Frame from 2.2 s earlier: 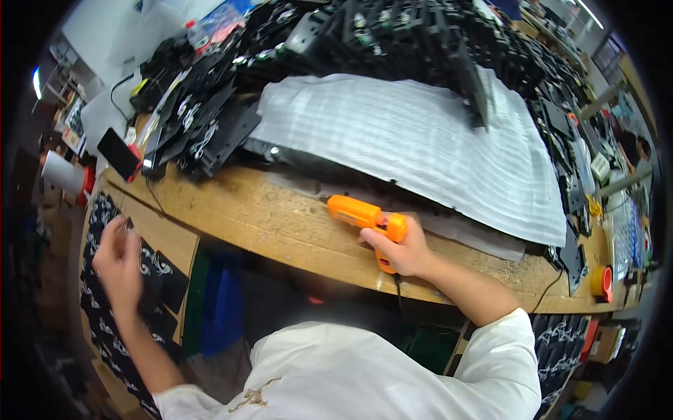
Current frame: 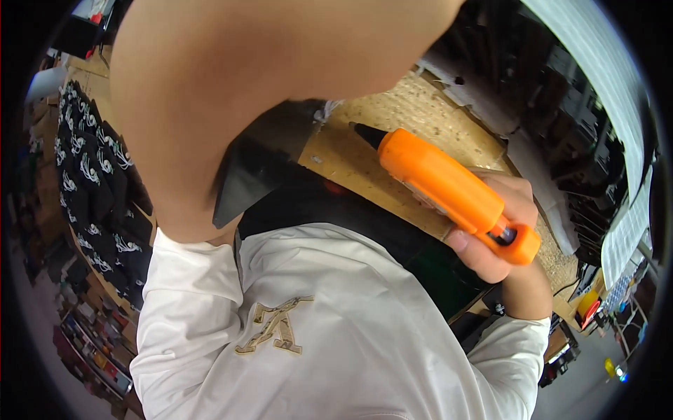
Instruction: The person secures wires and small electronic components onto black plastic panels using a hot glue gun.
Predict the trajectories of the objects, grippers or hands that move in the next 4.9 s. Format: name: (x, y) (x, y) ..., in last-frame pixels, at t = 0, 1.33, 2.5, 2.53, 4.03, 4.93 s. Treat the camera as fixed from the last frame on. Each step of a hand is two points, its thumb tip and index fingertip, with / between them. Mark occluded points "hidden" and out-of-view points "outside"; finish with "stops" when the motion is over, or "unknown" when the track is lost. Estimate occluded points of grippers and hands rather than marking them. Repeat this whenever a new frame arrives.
orange hot glue gun: (452, 191) (410, 186) (467, 201) (466, 202) (446, 205) (439, 208)
black plastic panel with white wires: (268, 157) (286, 140) (282, 188) (283, 189) (291, 197) (296, 205)
left hand: outside (376, 54)/(370, 45) (272, 153)/(264, 74) (269, 157)/(263, 87) (277, 172)/(277, 99) (295, 182)/(304, 124)
right hand: (452, 263)/(454, 233) (405, 215)/(424, 204) (475, 274)/(459, 219) (475, 275)/(458, 219) (457, 312)/(451, 226) (441, 301)/(443, 217)

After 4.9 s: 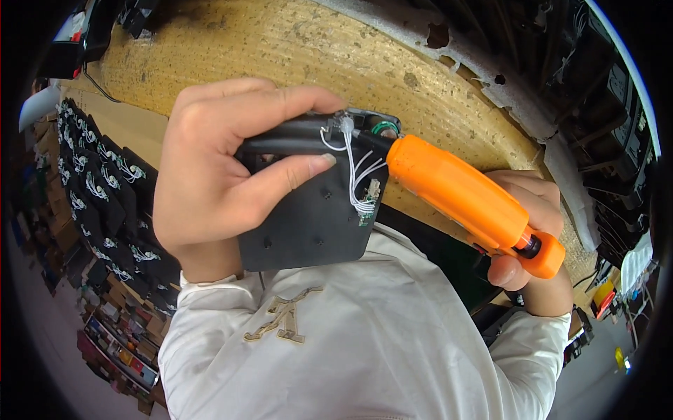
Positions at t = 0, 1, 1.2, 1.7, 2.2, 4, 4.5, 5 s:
orange hot glue gun: (468, 199) (459, 210) (457, 216) (547, 186) (548, 130) (513, 214) (501, 175) (495, 164)
black plastic panel with white wires: (313, 194) (320, 214) (320, 210) (240, 237) (79, 250) hidden hidden hidden
left hand: (313, 169)/(321, 106) (328, 164)/(335, 111) (329, 162)/(336, 109) (227, 200)/(196, 149) (73, 268)/(69, 269) unknown
right hand: (466, 302)/(471, 209) (434, 286)/(462, 224) (438, 299)/(465, 224) (551, 229)/(527, 193) (579, 153)/(538, 149) (516, 252)/(490, 225) (509, 209)/(484, 192) (504, 193)/(490, 180)

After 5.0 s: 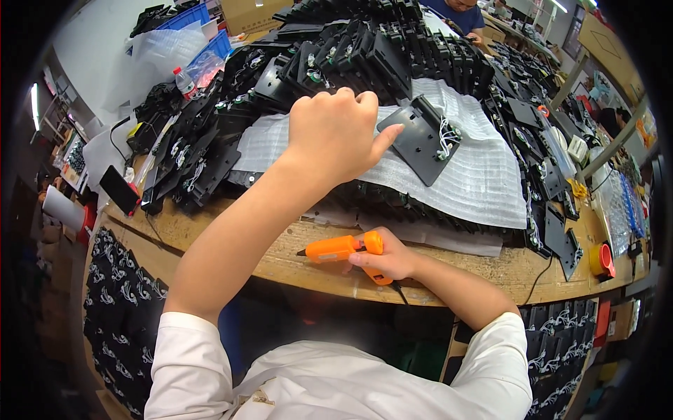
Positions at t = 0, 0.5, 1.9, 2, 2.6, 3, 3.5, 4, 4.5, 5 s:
orange hot glue gun: (340, 249) (386, 268) (370, 259) (378, 273) (317, 262) (319, 260) (323, 266) (319, 280) (328, 241) (326, 246)
black plastic panel with white wires: (423, 139) (423, 139) (314, 175) (232, 198) (242, 243) (244, 246) (244, 249) (244, 248) (251, 262) (250, 264)
left hand: (390, 128)/(353, 120) (386, 219)/(359, 191) (313, 143)/(304, 121) (209, 206)/(192, 182) (234, 257)/(221, 230) (231, 261)/(219, 232) (230, 261)/(217, 234) (229, 261)/(216, 239) (232, 272)/(221, 250) (232, 275)/(220, 251)
right hand: (349, 258)/(350, 261) (353, 244)/(351, 250) (380, 294)/(401, 272) (376, 302)/(388, 276) (316, 288)/(324, 269) (315, 286)/(328, 270) (315, 297)/(330, 276) (316, 304)/(331, 282) (327, 252)/(337, 259) (321, 274)/(330, 259)

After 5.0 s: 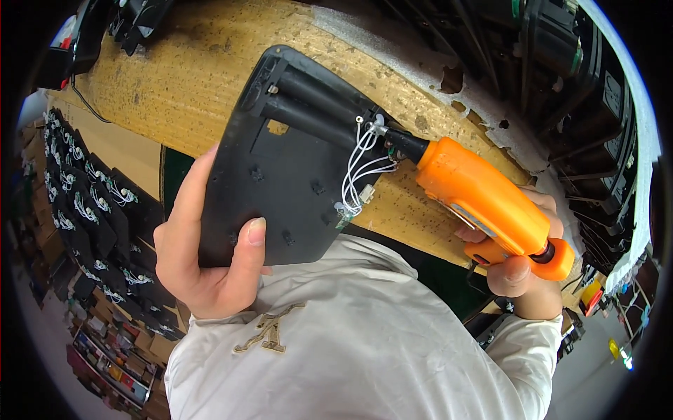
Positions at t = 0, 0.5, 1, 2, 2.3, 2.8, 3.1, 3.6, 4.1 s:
orange hot glue gun: (489, 199) (491, 196) (480, 199) (474, 208) (470, 213) (540, 175) (518, 147) (497, 113) (481, 153)
black plastic panel with white wires: (289, 163) (288, 163) (284, 165) (283, 166) (290, 170) (171, 164) (88, 287) (71, 247) (71, 247)
left hand: (253, 214)/(213, 145) (249, 212)/(208, 145) (246, 210)/(208, 143) (248, 212)/(202, 151) (253, 215)/(215, 153) (143, 222)/(115, 185) (87, 298)/(86, 295) (57, 243)/(43, 248) unknown
right hand: (481, 291)/(477, 217) (486, 289)/(476, 211) (479, 285)/(476, 213) (464, 302)/(472, 230) (448, 294)/(471, 233) (555, 214)/(516, 191) (543, 177)/(507, 162) (529, 148)/(494, 128) (505, 200)/(469, 155)

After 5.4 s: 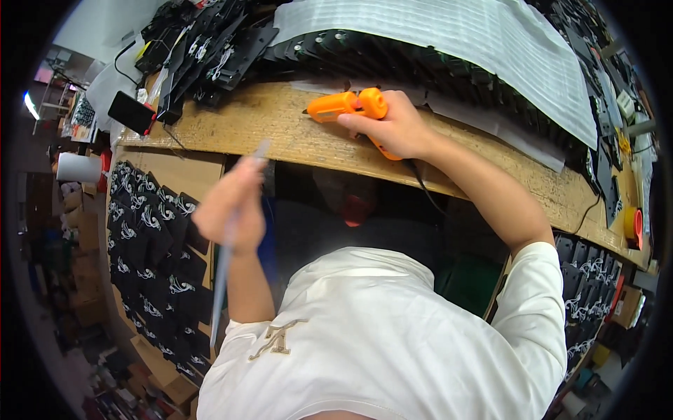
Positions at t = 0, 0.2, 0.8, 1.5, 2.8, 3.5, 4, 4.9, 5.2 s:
orange hot glue gun: (342, 106) (356, 110) (352, 106) (363, 113) (360, 156) (362, 167) (357, 113) (359, 117) (356, 135)
clear long glue stick: (228, 247) (334, 271) (403, 249) (474, 212) (429, 181) (438, 195) (408, 155) (399, 133) (420, 150)
black plastic panel with white wires: (195, 61) (195, 61) (195, 61) (219, 60) (268, 131) stops
left hand: (248, 173)/(247, 165) (355, 181)/(366, 176) (356, 165)/(370, 142) (201, 59)/(185, 81) (262, 154)/(240, 114) (263, 157)/(237, 126) (261, 159)/(238, 119) (259, 164)/(238, 125) (262, 163)/(242, 124)
right hand: (344, 121)/(349, 122) (352, 128)/(369, 128) (365, 136)/(376, 125) (364, 133)/(380, 139) (359, 185)/(371, 163) (361, 190)/(373, 170) (365, 122)/(360, 133) (358, 132)/(363, 136) (355, 152)/(370, 147)

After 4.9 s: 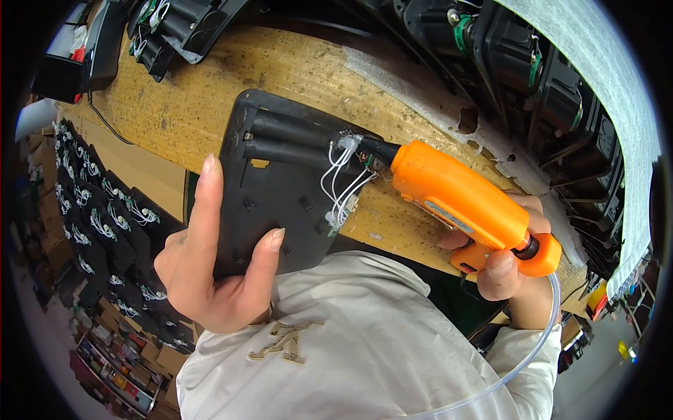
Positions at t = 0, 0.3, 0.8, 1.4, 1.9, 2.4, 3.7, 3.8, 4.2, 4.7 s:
orange hot glue gun: (467, 198) (446, 223) (462, 191) (460, 200) (441, 218) (525, 165) (509, 149) (494, 146) (470, 156) (464, 156)
clear long glue stick: (520, 365) (520, 377) (516, 371) (508, 378) (497, 388) (565, 281) (568, 311) (568, 309) (558, 306) (566, 308)
black plastic panel with white wires: (289, 184) (287, 189) (294, 212) (318, 228) (320, 233) (107, 250) hidden hidden hidden hidden
left hand: (262, 230)/(211, 160) (268, 229)/(222, 157) (274, 225)/(221, 149) (288, 249)/(247, 167) (297, 256)/(253, 163) (120, 264)/(78, 262) (66, 155)/(45, 139) unknown
right hand: (470, 269)/(455, 224) (447, 285)/(455, 243) (479, 248)/(450, 211) (460, 258)/(455, 217) (417, 263)/(451, 247) (542, 202)/(512, 172) (524, 175)/(503, 142) (509, 177)/(489, 146) (474, 191)/(453, 157) (465, 201)/(446, 169)

